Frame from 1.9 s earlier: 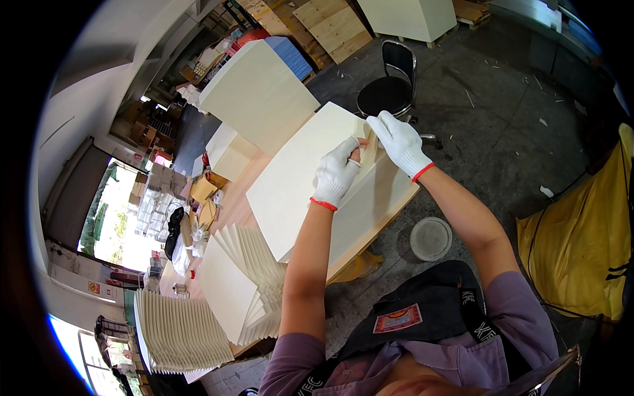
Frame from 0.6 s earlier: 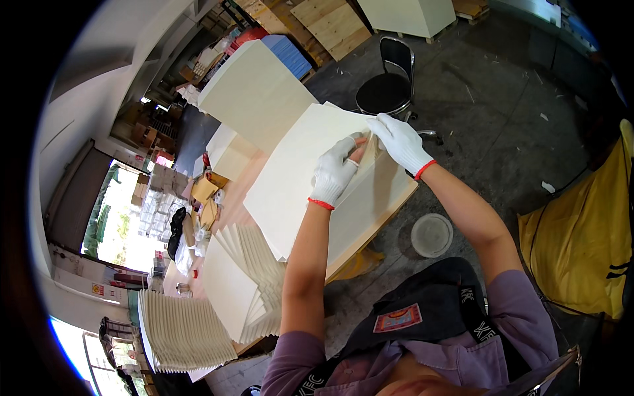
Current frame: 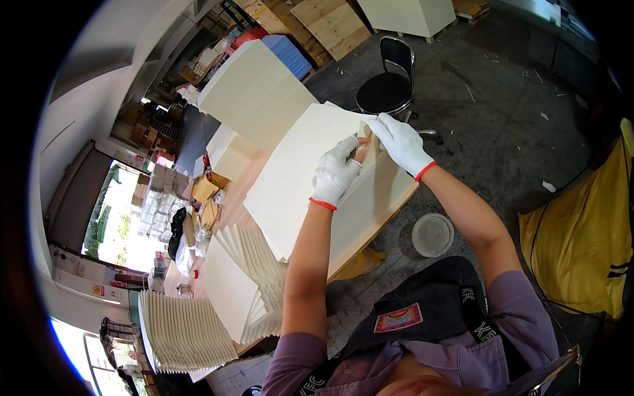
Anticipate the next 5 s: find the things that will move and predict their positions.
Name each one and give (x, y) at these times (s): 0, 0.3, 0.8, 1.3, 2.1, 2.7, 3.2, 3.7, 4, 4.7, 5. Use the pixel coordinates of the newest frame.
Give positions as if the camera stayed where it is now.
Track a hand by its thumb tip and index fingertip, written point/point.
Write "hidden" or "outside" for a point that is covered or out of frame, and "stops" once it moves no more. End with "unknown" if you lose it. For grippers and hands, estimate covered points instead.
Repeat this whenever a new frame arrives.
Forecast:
right hand: (371, 123)/(379, 129) (371, 123)/(379, 129) (372, 122)/(381, 130) (374, 123)/(381, 130) (379, 141)/(393, 138) (371, 124)/(375, 131) (370, 124)/(373, 128) (371, 124)/(377, 130) (371, 123)/(379, 131) stops

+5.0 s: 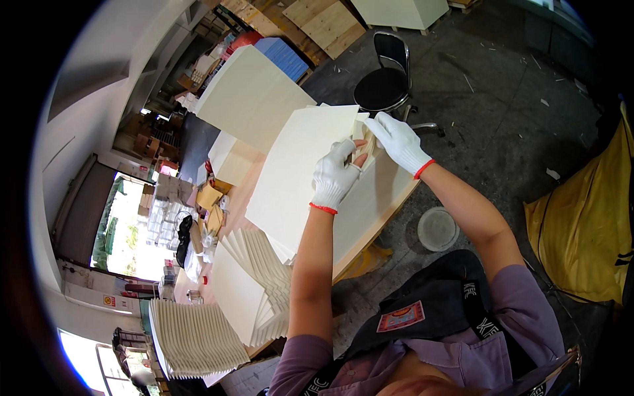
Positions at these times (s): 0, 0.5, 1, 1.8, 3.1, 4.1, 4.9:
left hand: (363, 158)/(360, 143) (362, 160)/(363, 139) (358, 150)/(355, 137) (363, 156)/(358, 142) (362, 155)/(362, 141) (365, 159)/(364, 145) (338, 206)/(335, 195)
right hand: (368, 122)/(378, 131) (370, 121)/(379, 129) (376, 140)/(387, 133) (368, 124)/(375, 131) (368, 123)/(377, 131) (372, 130)/(380, 132) (336, 156)/(332, 157)

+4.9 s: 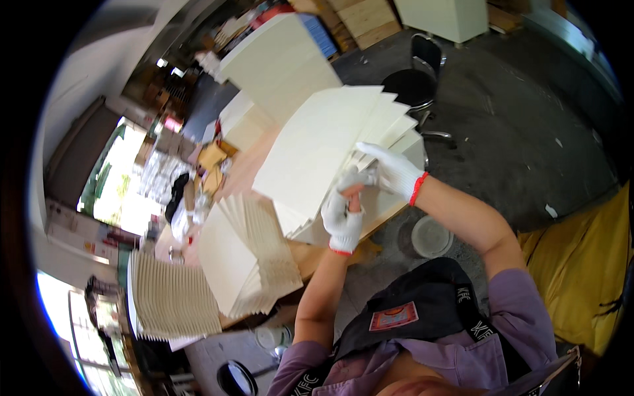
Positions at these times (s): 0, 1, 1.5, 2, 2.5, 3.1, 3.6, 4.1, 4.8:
fanned batch of cream paper sheets: (322, 150) (225, 237) (219, 261) stops
red and black stool: hidden hidden hidden hidden (471, 363) (467, 363) (454, 335) hidden hidden
left hand: (358, 189)/(357, 177) (250, 295)/(241, 287) (232, 292)/(232, 290) (248, 320)/(248, 313) (369, 281)/(372, 279) (354, 309)/(357, 306) (327, 326)/(332, 321) (332, 281)/(331, 273) (306, 240)/(307, 226)
right hand: (365, 139)/(359, 139) (290, 215)/(280, 206) (240, 258)/(250, 260) (321, 273)/(318, 278) (493, 322)/(496, 322) (443, 337)/(455, 333) (420, 310)/(425, 308) (457, 291)/(464, 287) (459, 183)/(451, 178)

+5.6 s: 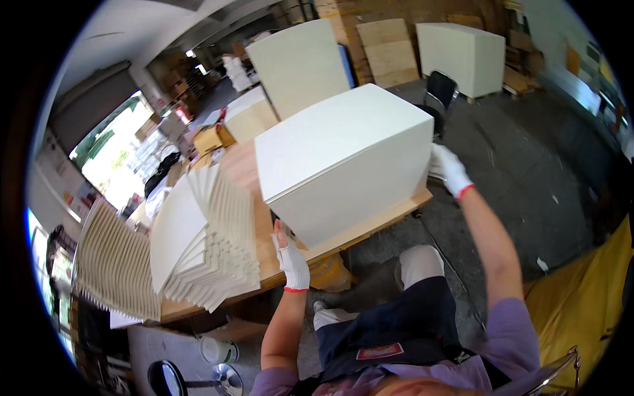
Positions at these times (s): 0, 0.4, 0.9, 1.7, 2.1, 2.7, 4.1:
left hand: (279, 232)/(281, 216) (287, 107)/(281, 100) (296, 116)/(291, 119) (348, 95)/(352, 93) (392, 118)/(390, 114) (401, 121)/(397, 107) (408, 123)/(400, 112)
right hand: (434, 141)/(425, 144) (436, 117)/(434, 100) (447, 135)/(450, 121) (422, 109)/(440, 127) (410, 92)/(423, 97) (425, 85)/(424, 104) (422, 87)/(427, 106)

